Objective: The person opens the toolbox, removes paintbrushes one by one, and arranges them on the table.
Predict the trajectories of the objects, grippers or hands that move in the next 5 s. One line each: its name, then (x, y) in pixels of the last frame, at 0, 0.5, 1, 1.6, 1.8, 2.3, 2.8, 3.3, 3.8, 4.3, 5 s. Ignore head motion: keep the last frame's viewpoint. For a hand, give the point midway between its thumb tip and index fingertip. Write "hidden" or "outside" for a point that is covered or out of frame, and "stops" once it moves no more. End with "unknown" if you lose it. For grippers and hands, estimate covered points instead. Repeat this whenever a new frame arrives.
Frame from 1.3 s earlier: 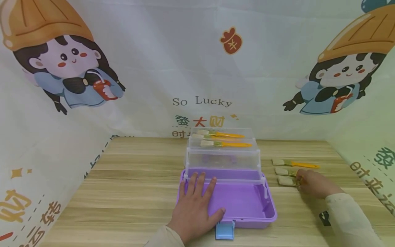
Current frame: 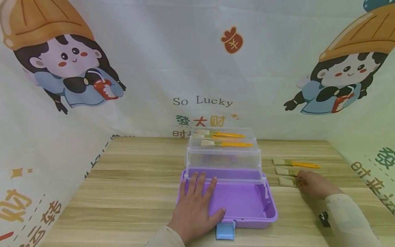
right hand: (287, 181) (284, 170) (265, 152) (237, 142) (229, 140) (218, 140) (215, 140) (215, 141) (215, 142) stops

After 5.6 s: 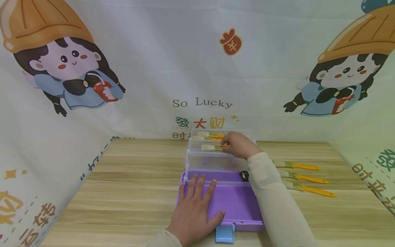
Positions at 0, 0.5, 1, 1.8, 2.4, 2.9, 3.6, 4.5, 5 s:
yellow-handled paintbrush: (226, 148) (227, 147) (229, 140) (241, 140) (270, 153) (292, 171) (310, 197) stops
right hand: (215, 147) (215, 146) (217, 140) (230, 140) (256, 152) (275, 168) (292, 191) (290, 193) (291, 187)

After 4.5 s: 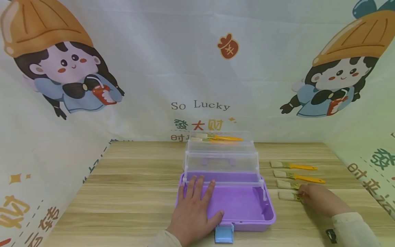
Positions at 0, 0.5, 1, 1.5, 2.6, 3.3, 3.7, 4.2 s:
right hand: (288, 193) (289, 187) (278, 172) (247, 155) (206, 140) (208, 142) stops

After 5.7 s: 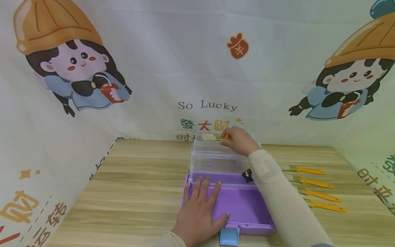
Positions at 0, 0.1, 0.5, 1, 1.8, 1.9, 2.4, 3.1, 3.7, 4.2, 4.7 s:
yellow-handled paintbrush: (228, 138) (228, 138) (231, 135) (240, 137) (278, 150) (281, 151) (300, 175) (315, 204) (318, 214) stops
right hand: (215, 139) (215, 139) (219, 136) (228, 137) (262, 150) (265, 151) (282, 173) (294, 200) (297, 209) stops

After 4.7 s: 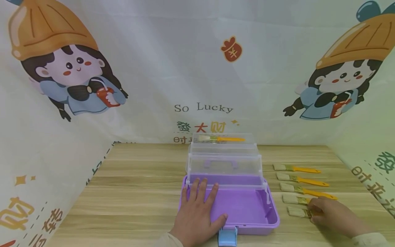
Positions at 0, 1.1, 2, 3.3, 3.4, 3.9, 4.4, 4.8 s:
right hand: (295, 209) (247, 156) (218, 141) stops

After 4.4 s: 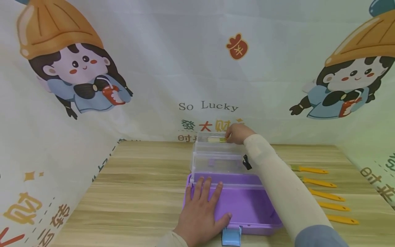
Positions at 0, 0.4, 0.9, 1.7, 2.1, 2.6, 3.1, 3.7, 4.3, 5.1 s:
yellow-handled paintbrush: (231, 140) (231, 139) (232, 137) (241, 133) (250, 137) (270, 148) (296, 163) (320, 200) (326, 226) hidden
right hand: (220, 139) (220, 139) (221, 136) (231, 134) (240, 138) (258, 149) (279, 162) (301, 197) (305, 219) unknown

